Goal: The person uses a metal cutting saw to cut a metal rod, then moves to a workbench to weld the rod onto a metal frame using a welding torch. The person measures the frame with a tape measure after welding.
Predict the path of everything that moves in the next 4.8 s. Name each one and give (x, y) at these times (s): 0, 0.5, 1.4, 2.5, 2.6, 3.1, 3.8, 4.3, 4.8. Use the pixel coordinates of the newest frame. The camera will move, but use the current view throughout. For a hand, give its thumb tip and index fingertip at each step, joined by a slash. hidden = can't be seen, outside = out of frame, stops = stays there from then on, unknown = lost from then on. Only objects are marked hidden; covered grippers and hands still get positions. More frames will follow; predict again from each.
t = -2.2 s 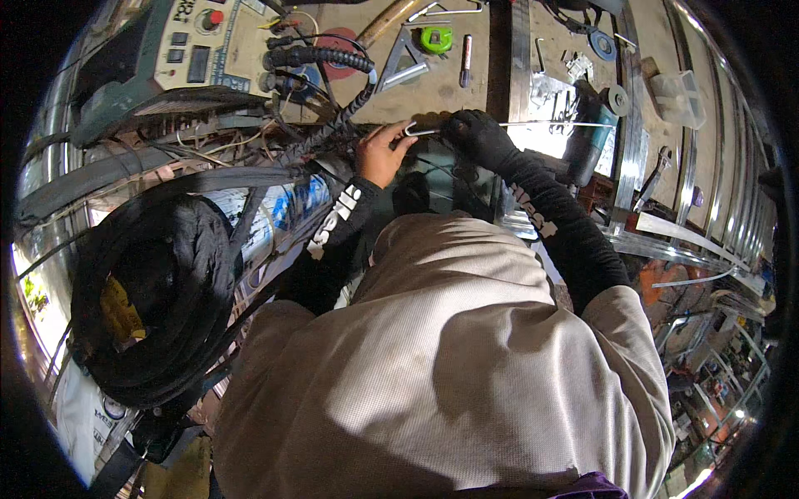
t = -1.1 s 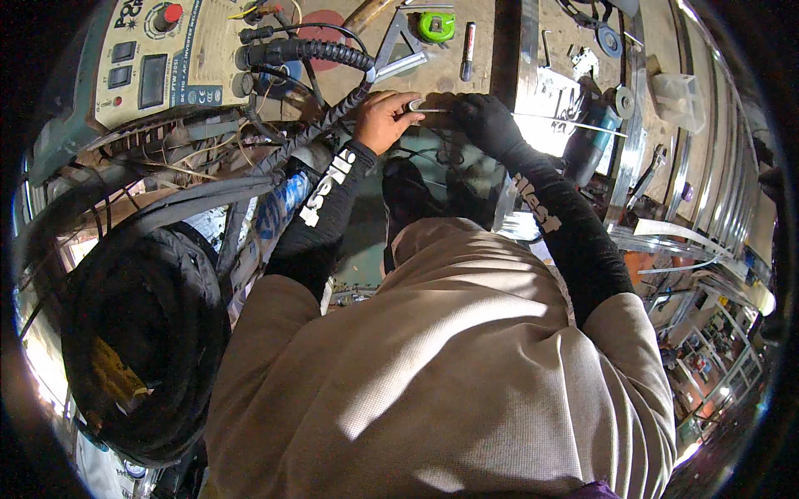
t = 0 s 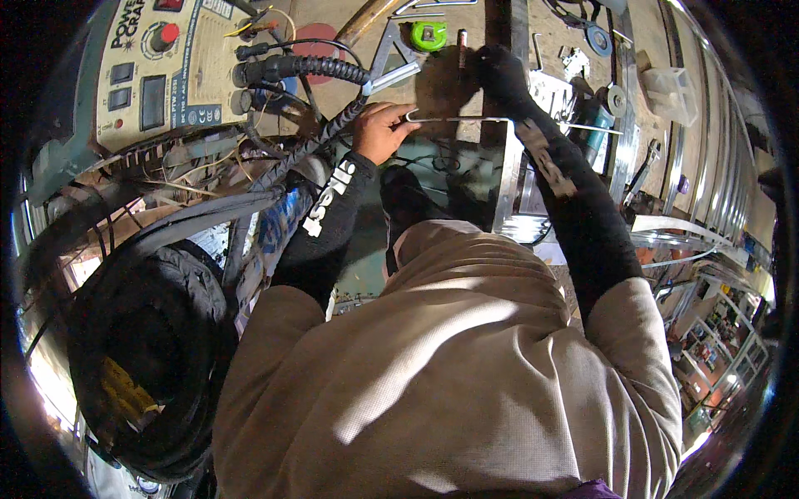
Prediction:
long thin metal rod: (514, 120) (515, 118) (507, 109) (533, 107) (532, 107) (533, 107) (532, 107) (531, 109) (490, 105)
small J-shaped metal hook: (423, 120) (420, 119) (420, 114) (419, 113) (418, 113) (418, 113) (417, 113) (418, 112) (418, 101)
marker pen: (463, 52) (531, 48) (532, 81) (481, 86) (479, 85) (473, 82) (474, 81) (507, 75) (549, 177)
left hand: (416, 127)/(412, 109) (416, 125)/(411, 107) (408, 119)/(405, 99) (411, 118)/(404, 100) (411, 118)/(404, 99) (411, 118)/(405, 99) (410, 117)/(403, 99) (410, 117)/(402, 100) (405, 109)/(398, 90)
right hand: (469, 57)/(475, 56) (515, 83)/(509, 72) (516, 112)/(512, 92) (469, 97)/(466, 91) (468, 96)/(465, 90) (464, 95)/(462, 90) (465, 92)/(461, 87) (480, 83)/(475, 74) (538, 158)/(535, 140)

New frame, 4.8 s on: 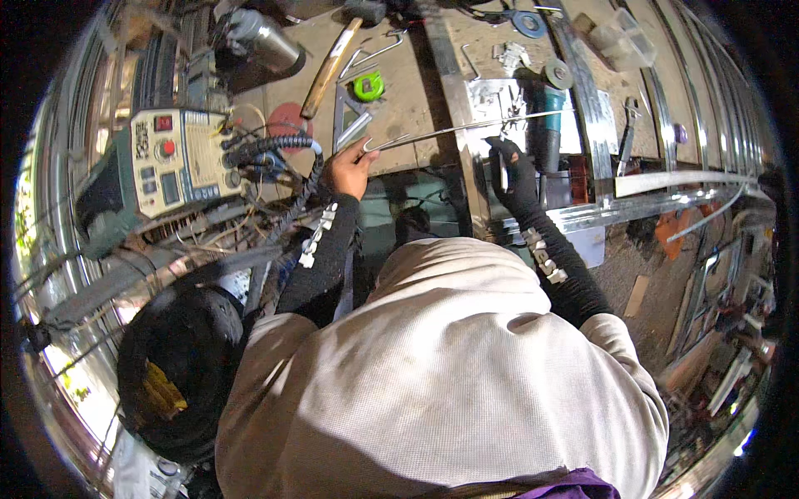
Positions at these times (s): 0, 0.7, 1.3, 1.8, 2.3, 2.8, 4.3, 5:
long thin metal rod: (464, 127) (473, 126) (473, 126) (473, 126) (473, 126) (473, 126) (369, 48) (425, 125)
small J-shaped metal hook: (382, 143) (464, 99) (391, 111) stops
marker pen: (503, 171) (504, 208) (530, 212) (471, 159) (443, 124) (436, 150) hidden (333, 110)
teal angle grinder: (552, 112) (552, 112) (552, 112) (552, 112) (552, 112) (552, 112) (564, 128) (559, 146)
left hand: (377, 153)/(367, 139) (451, 103)/(448, 86) (383, 122)/(369, 106) (442, 160)/(448, 155) (390, 169)/(395, 159) (401, 166)/(405, 160) outside (449, 119)/(440, 124)
right hand: (500, 159)/(490, 143) (496, 204)/(497, 180) (520, 202)/(519, 185) (447, 152)/(433, 132) (412, 131)/(407, 138) (410, 149)/(394, 142) (552, 161)/(542, 154) (584, 140)/(555, 140)

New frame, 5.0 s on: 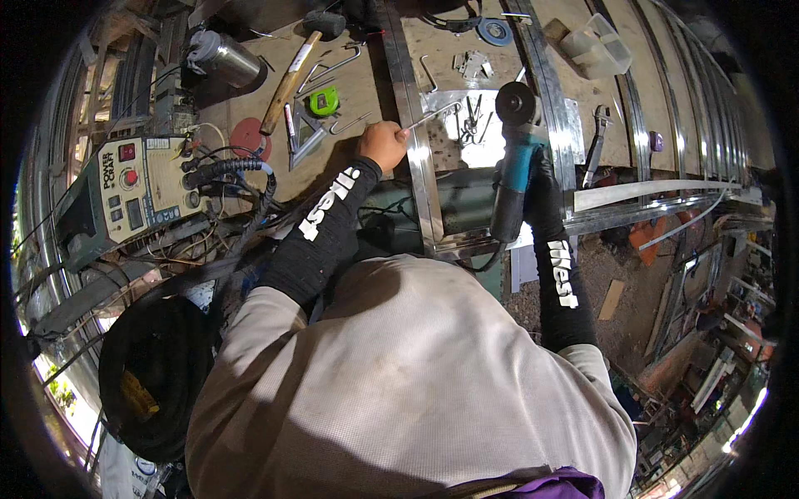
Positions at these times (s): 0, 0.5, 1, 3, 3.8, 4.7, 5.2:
long thin metal rod: (387, 136) (377, 136) (369, 154) (356, 165) stops
teal angle grinder: (516, 160) (500, 160) (485, 155) (482, 139) stops
right hand: (544, 153)/(513, 153) (516, 144)/(496, 162) (487, 134)/(482, 156) (479, 128)/(474, 129) (484, 120)/(477, 133) (483, 119)/(475, 135) (483, 126)/(475, 126)

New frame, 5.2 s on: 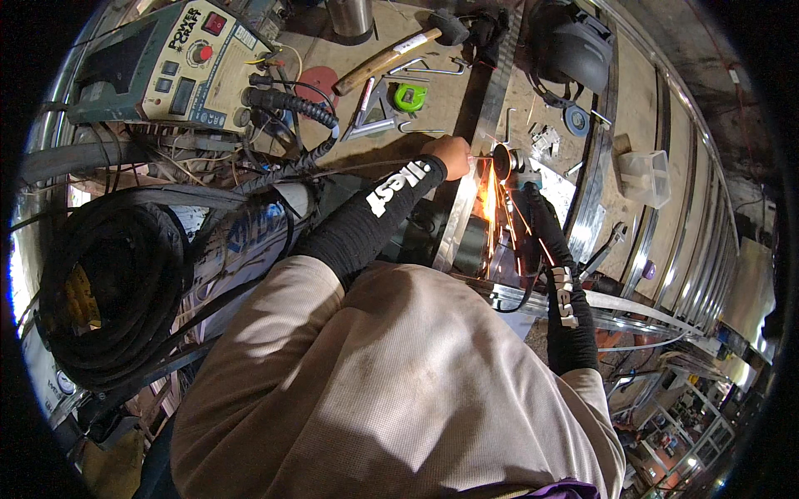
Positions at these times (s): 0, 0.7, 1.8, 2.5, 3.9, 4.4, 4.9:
long thin metal rod: (393, 161) (393, 160) (392, 161) (391, 158) (429, 237) (417, 258) (396, 248)
teal angle grinder: (524, 202) (524, 203) (522, 209) (519, 213) (520, 272) (522, 276) (514, 275)
left hand: (467, 159)/(460, 160) (467, 158)/(460, 160) (467, 159)/(462, 161) (466, 158)/(459, 159) (452, 224)/(445, 228) (457, 219)/(455, 230) (435, 210)/(445, 210)
right hand: (530, 195)/(520, 191) (521, 207)/(518, 197) (528, 201)/(516, 203) (528, 203)/(513, 206) (510, 291)/(536, 266) (522, 281)/(524, 268) (495, 292)/(517, 269)

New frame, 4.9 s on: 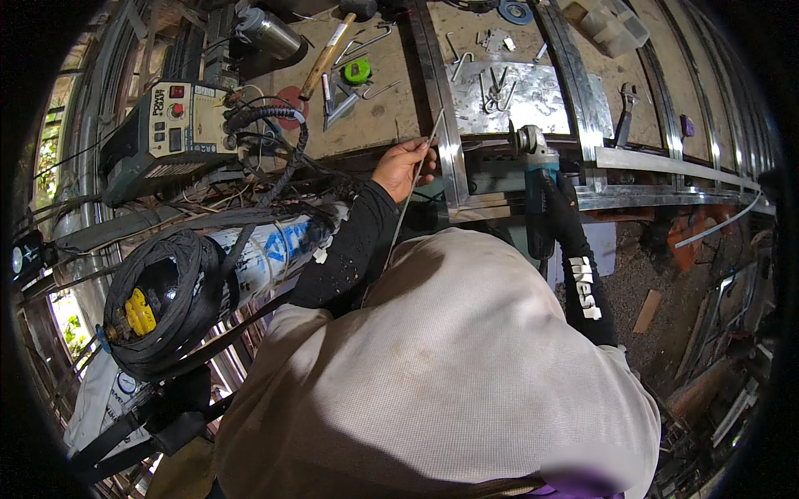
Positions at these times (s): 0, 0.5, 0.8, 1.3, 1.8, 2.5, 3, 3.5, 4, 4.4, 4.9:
long thin metal rod: (407, 197) (406, 196) (408, 196) (411, 188) (422, 183) (433, 186) stops
teal angle grinder: (539, 178) (541, 179) (540, 177) (535, 163) (515, 164) (490, 166) stops
left hand: (425, 147)/(435, 144) (427, 149)/(437, 149) (425, 160)/(435, 161) (419, 178)/(421, 181) (431, 175)/(436, 182) (439, 180)/(441, 187) stops
right hand: (530, 205)/(539, 171) (534, 203)/(535, 179) (534, 187)/(535, 169) (526, 184)/(535, 160) (511, 192)/(528, 160) (495, 191)/(506, 164) (496, 187)/(507, 164) stops

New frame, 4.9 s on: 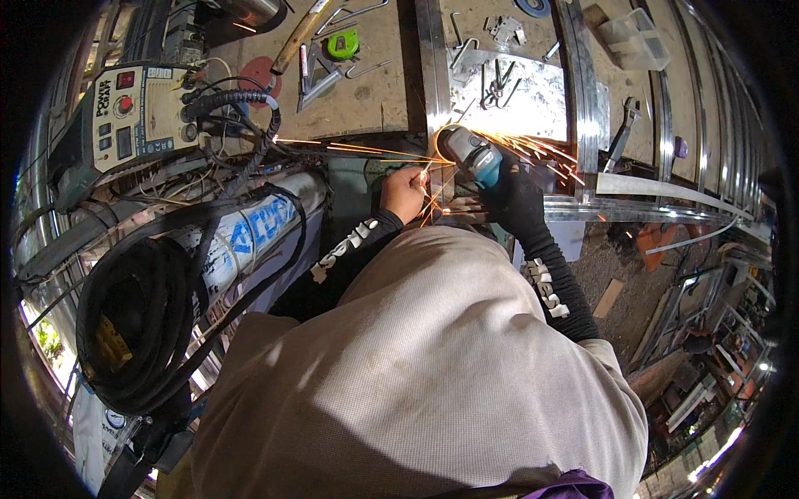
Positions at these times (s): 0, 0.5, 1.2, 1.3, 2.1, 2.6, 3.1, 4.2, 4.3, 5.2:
right hand: (488, 189)/(499, 161) (485, 186)/(500, 161) (489, 185)/(507, 162) (488, 182)/(508, 161) (490, 188)/(503, 162) (486, 189)/(500, 174) stops

